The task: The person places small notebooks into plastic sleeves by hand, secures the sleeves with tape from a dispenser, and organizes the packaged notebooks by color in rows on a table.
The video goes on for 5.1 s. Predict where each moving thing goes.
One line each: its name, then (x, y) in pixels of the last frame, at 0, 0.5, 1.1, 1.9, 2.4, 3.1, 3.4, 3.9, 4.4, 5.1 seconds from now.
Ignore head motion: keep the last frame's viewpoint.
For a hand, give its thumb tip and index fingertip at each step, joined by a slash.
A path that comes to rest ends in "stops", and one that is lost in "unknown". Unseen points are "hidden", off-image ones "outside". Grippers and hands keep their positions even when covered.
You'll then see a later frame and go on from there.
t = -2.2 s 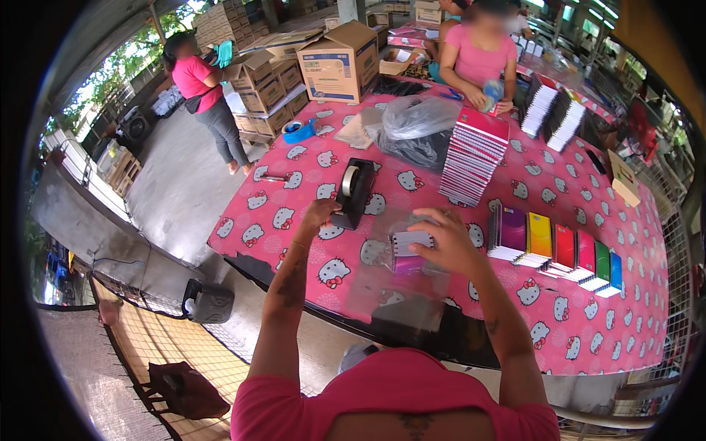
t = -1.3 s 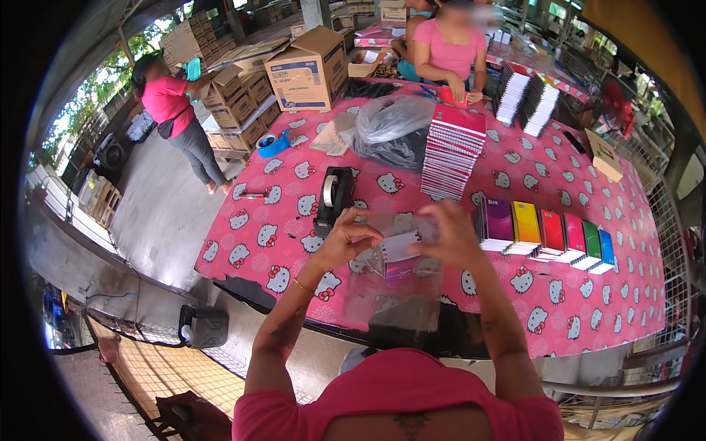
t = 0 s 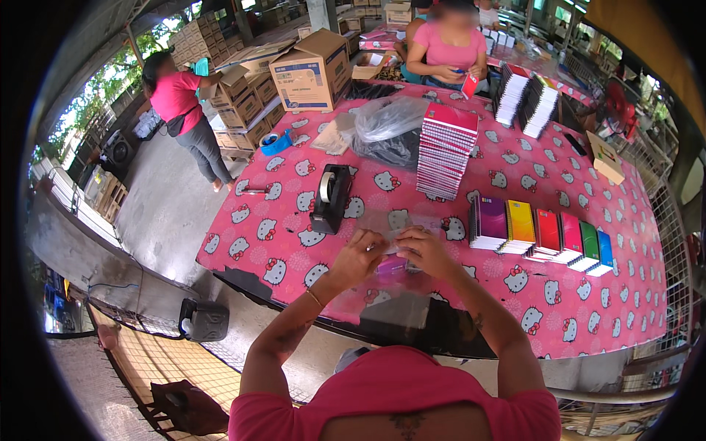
plastic-wrapped purple notebook bundle: (392, 257) (394, 253) (385, 251) (403, 253) (397, 250) (381, 258) (380, 259) (384, 263) (390, 267) (391, 277)
left hand: (382, 260)/(386, 247) (389, 243)/(380, 220) (300, 227)/(301, 227) (406, 240)/(396, 217) (381, 266)/(373, 247) (314, 210)/(317, 210) (309, 222)/(305, 225) (368, 251)/(373, 245) (400, 244)/(406, 223) (388, 272)/(392, 254)
right hand: (400, 256)/(398, 242) (399, 240)/(403, 219) (392, 238)/(394, 221) (409, 231)/(414, 221) (408, 258)/(407, 244) (374, 269)/(379, 252) (373, 272)/(378, 255) (401, 256)/(412, 229) (397, 285)/(392, 262) (403, 268)/(399, 247)

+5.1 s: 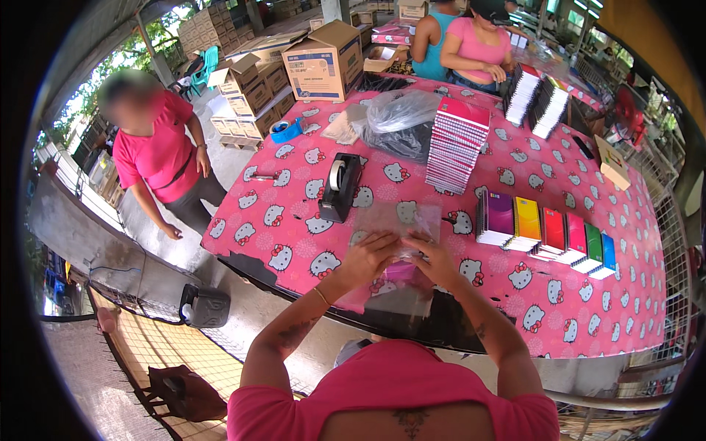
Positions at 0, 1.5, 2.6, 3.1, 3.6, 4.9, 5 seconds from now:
plastic-wrapped purple notebook bundle: (400, 265) (400, 254) (291, 234) (264, 202) (314, 212) stops
left hand: (395, 262)/(401, 244) (348, 215)/(347, 209) (280, 232)/(279, 231) (274, 177)/(260, 182) (589, 265)/(596, 251) (559, 288)/(549, 283) (555, 294)/(547, 285)
right hand: (411, 258)/(407, 237) (413, 243)/(416, 230) (397, 263)/(410, 235) (501, 279)/(514, 265) (595, 274)/(602, 258) (549, 305)/(545, 306) (567, 284)/(565, 272)

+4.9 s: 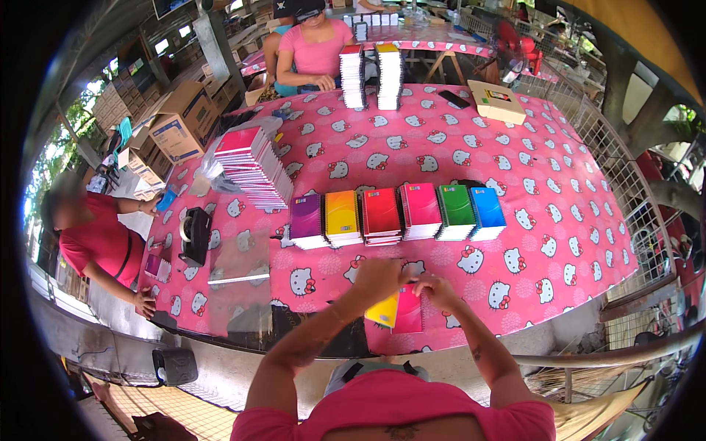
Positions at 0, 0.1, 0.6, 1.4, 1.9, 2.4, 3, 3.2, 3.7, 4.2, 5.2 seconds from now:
bundle of assorted-color notebooks: (402, 309) (404, 310) (398, 301) (392, 305) (392, 305) (392, 305) (397, 303) (393, 303) (335, 305) (232, 295) (233, 297)
green spiral notebook: (457, 205) (457, 205) (400, 298) (408, 296) hidden hidden hidden hidden hidden hidden hidden
purple spiral notebook: (306, 216) (306, 216) (306, 216) (346, 218) (396, 309) hidden hidden hidden hidden hidden hidden
pink spiral notebook: (421, 204) (421, 204) (421, 204) (465, 252) (400, 271) (383, 302) hidden hidden hidden hidden hidden
left hand: (408, 273)/(393, 270) (415, 278)/(403, 270) (385, 263)/(379, 260) (338, 258)/(346, 238) (391, 302)/(383, 279) (285, 234)/(268, 228) (379, 305)/(374, 285) (376, 303)/(365, 286) (320, 331)/(318, 310) (237, 314)/(221, 282) (236, 311)/(221, 281)
right hand: (426, 289)/(418, 292) (444, 259)/(435, 247) (405, 312)/(400, 307) (479, 269)/(479, 262) (452, 263)/(454, 253) (498, 195)/(511, 180) (409, 312)/(422, 303) (415, 298)/(423, 293) (344, 301)/(343, 295) (236, 313)/(244, 271) (238, 314)/(241, 281)

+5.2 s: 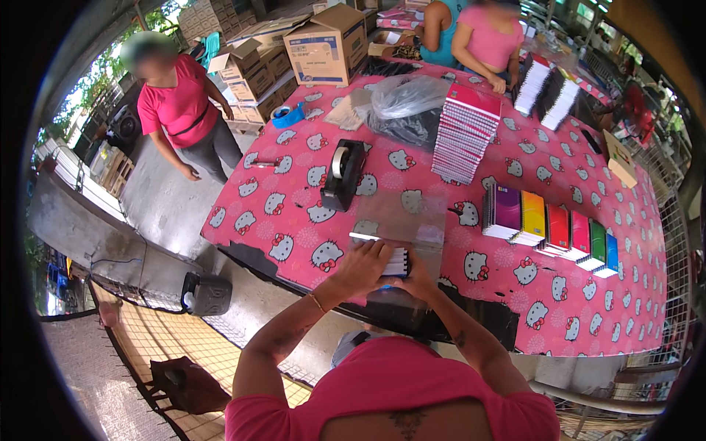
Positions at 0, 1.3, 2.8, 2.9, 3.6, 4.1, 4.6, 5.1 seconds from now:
bundle of assorted-color notebooks: (393, 265) (407, 234) stops
clear plastic sleeve: (397, 248) (399, 249) (405, 241) (406, 241) (407, 235) (410, 234) (408, 229) (403, 239)
left hand: (400, 283)/(389, 243) (388, 261)/(398, 271) (369, 231)/(367, 230) (370, 232)/(369, 231) (370, 228)/(373, 232) (413, 203)/(415, 199) (414, 205)/(415, 201) (405, 242)/(411, 235)
right hand: (384, 284)/(395, 246) (416, 290)/(422, 284) (441, 248)/(440, 248) (441, 247)/(440, 248) (392, 263)/(402, 242) (391, 265)/(396, 241) stops

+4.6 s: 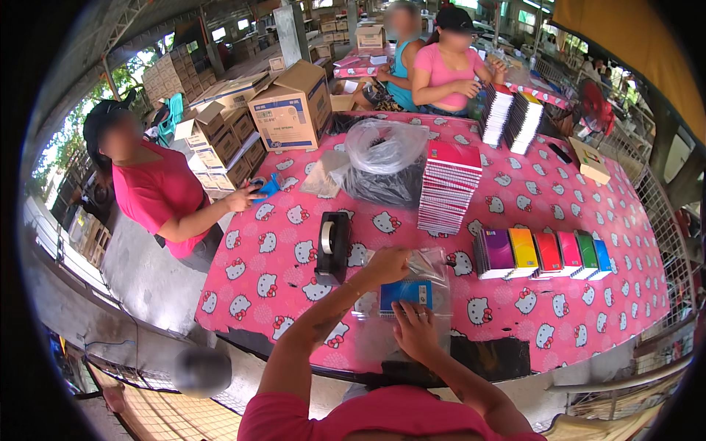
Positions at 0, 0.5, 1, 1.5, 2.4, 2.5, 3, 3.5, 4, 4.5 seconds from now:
left hand: (404, 267)/(405, 263) (403, 305)/(408, 297) (405, 309)/(408, 293) (318, 264)/(318, 263) (400, 301)/(383, 297) (405, 308)/(392, 299) (380, 295)/(380, 284) (318, 273)/(320, 274) (383, 287)/(389, 274) (404, 283)/(412, 272)
right hand: (397, 328)/(397, 306) (393, 330)/(394, 310) (415, 315)/(413, 295) (412, 319)/(412, 301) (409, 319)/(413, 300) (407, 311)/(411, 293) (430, 249)/(426, 274) (396, 303)/(396, 285) (390, 307)/(390, 287) (415, 319)/(411, 296)

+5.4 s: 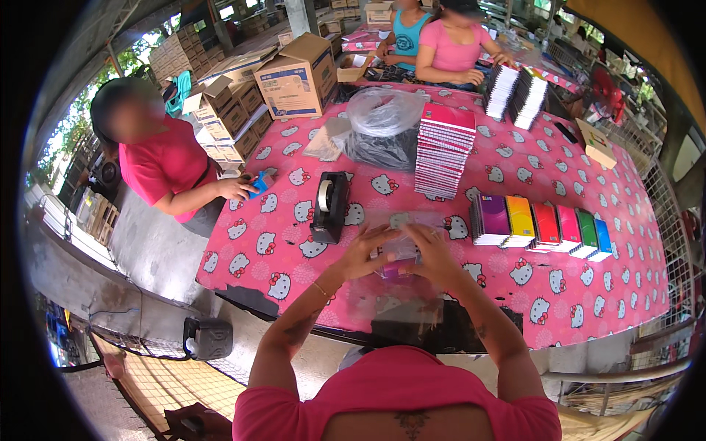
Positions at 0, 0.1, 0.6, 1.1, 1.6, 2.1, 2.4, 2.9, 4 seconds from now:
bundle of assorted-color notebooks: (398, 262) (400, 264) (397, 263) (396, 263) (403, 258) (395, 258) (399, 257) (394, 259) (410, 273)
clear plastic sleeve: (398, 258) (400, 260) (397, 258) (396, 260) (402, 256) (394, 256) (399, 255) (394, 257) (409, 271)
left hand: (391, 251)/(397, 236) (391, 254)/(398, 241) (396, 249)/(397, 232) (395, 240)/(393, 230) (347, 211)/(341, 206) (311, 235)/(313, 238) (365, 230)/(359, 229) (389, 238)/(390, 238) (339, 231)/(336, 225)
right hand: (402, 259)/(405, 238) (404, 260)/(405, 244) (406, 250)/(405, 231) (404, 250)/(406, 231) (410, 248)/(411, 233) (406, 249)/(406, 238) (408, 247)/(415, 229) (400, 250)/(408, 230) (426, 260)/(424, 244)

